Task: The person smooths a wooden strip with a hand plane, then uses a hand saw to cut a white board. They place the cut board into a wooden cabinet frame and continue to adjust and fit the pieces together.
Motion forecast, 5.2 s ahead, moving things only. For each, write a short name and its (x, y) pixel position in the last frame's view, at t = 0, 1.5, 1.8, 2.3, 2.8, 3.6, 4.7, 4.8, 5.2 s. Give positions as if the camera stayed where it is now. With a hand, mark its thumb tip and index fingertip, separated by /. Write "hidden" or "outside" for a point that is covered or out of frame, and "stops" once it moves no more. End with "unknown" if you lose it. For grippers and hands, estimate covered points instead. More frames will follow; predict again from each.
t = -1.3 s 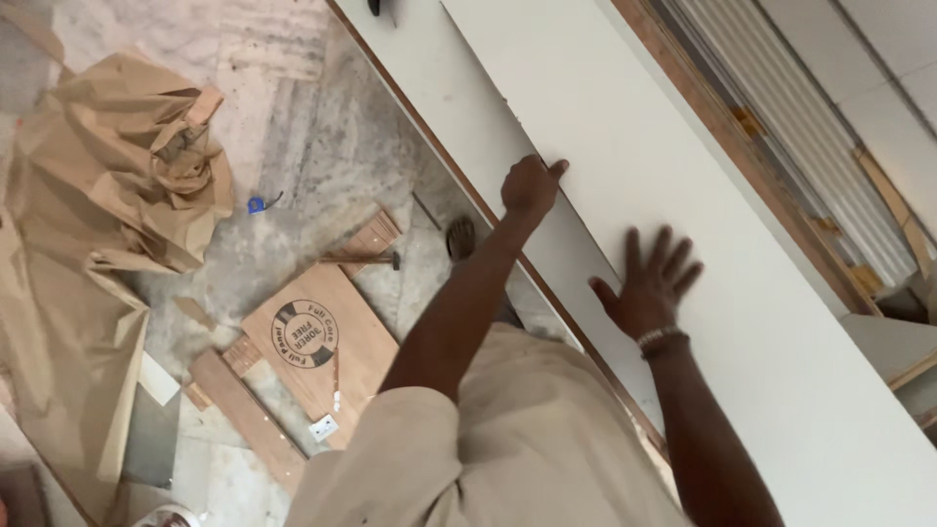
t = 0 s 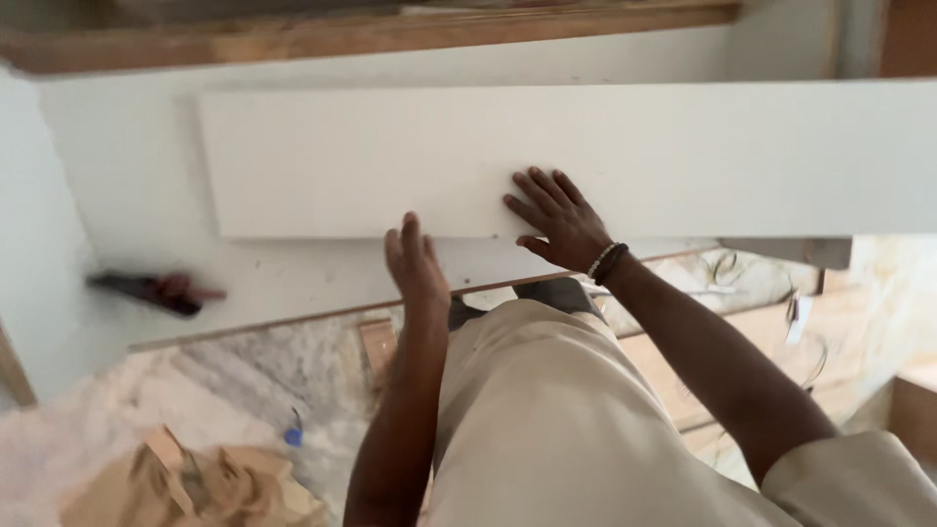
long white laminated board: (586, 161) (586, 161) (586, 161) (671, 150) (747, 169) (932, 120) outside outside outside
left hand: (410, 219)/(398, 230) (315, 171)/(247, 183) (364, 179)/(288, 161) (373, 195)/(299, 180) (615, 133)/(588, 86) (789, 72)/(752, 38) outside outside outside
right hand: (521, 244)/(512, 194) (674, 173)/(720, 148) (466, 217)/(477, 159) (670, 241)/(696, 217) (704, 193)/(668, 201) (841, 164)/(785, 155) outside outside outside

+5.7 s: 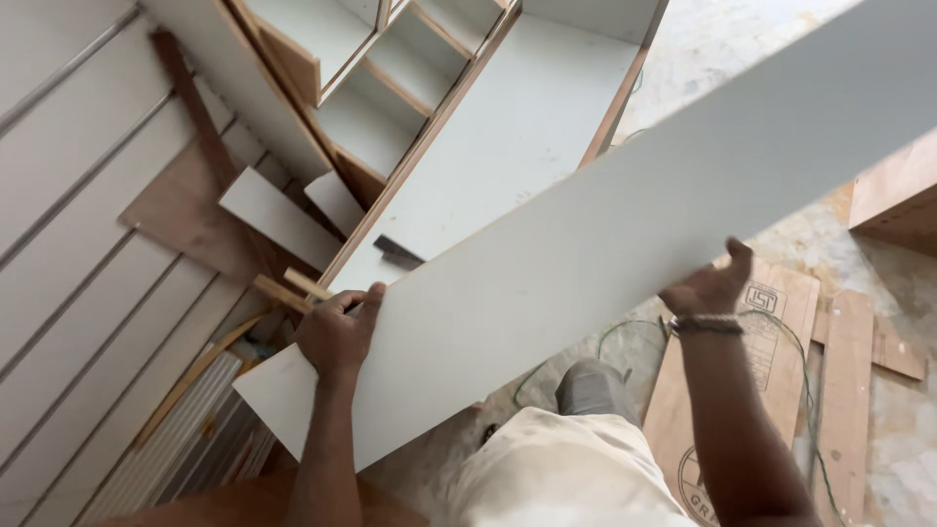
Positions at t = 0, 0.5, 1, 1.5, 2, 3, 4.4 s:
long white laminated board: (571, 263) (548, 109) (529, 102) (492, 225) (489, 236) hidden (521, 178)
left hand: (385, 288)/(364, 306) (395, 197)/(392, 232) (403, 258)/(406, 282) (432, 310)/(427, 318) (594, 422)/(599, 423) outside outside
right hand: (733, 238)/(693, 208) (615, 77)/(596, 83) (567, 117)/(555, 133) (555, 135)/(541, 151) (567, 110)/(544, 132) outside (579, 296)/(585, 288)

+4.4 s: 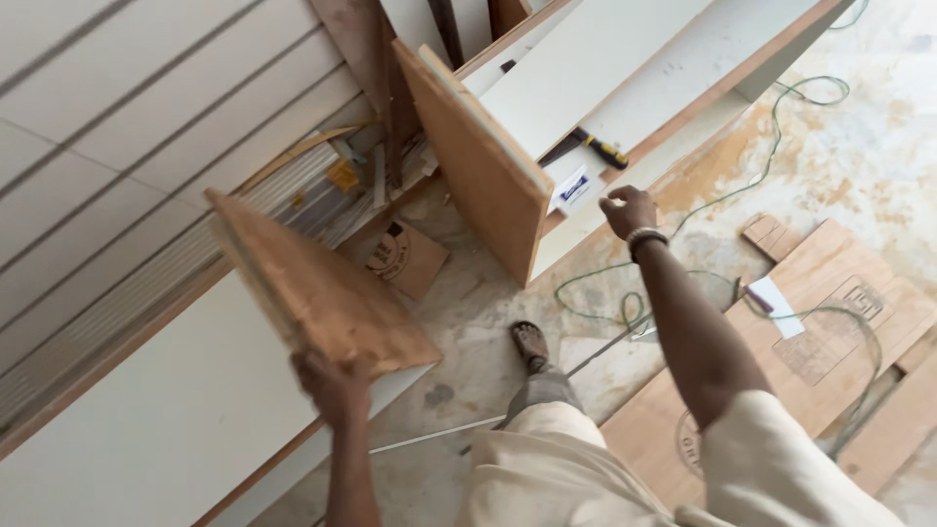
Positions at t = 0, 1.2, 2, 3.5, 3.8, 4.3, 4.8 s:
metal file with black and yellow handle: (589, 139) (700, 150) (75, 423) hidden outside stops
left hand: (357, 353)/(308, 351) (349, 387)/(301, 399) outside outside outside outside outside
right hand: (600, 200)/(611, 196) (661, 215)/(654, 230) (165, 405)/(174, 390) outside outside outside outside

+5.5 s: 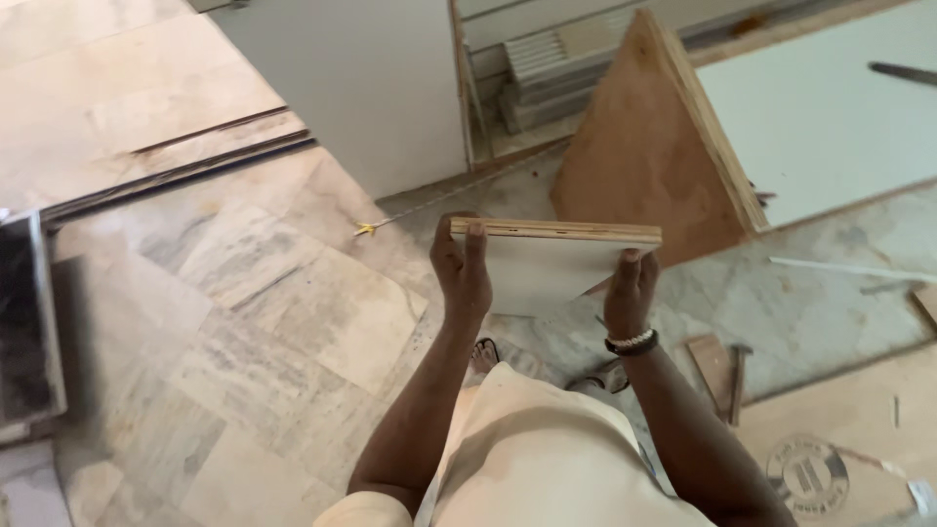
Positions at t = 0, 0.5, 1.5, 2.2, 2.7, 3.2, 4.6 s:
long white laminated board: (549, 263) (631, 303) outside outside outside outside outside
left hand: (478, 226)/(481, 222) (578, 278)/(574, 240) outside outside outside outside (887, 135)/(852, 126)
right hand: (633, 252)/(617, 243) (737, 312)/(716, 301) (709, 424)/(700, 431) outside outside outside outside

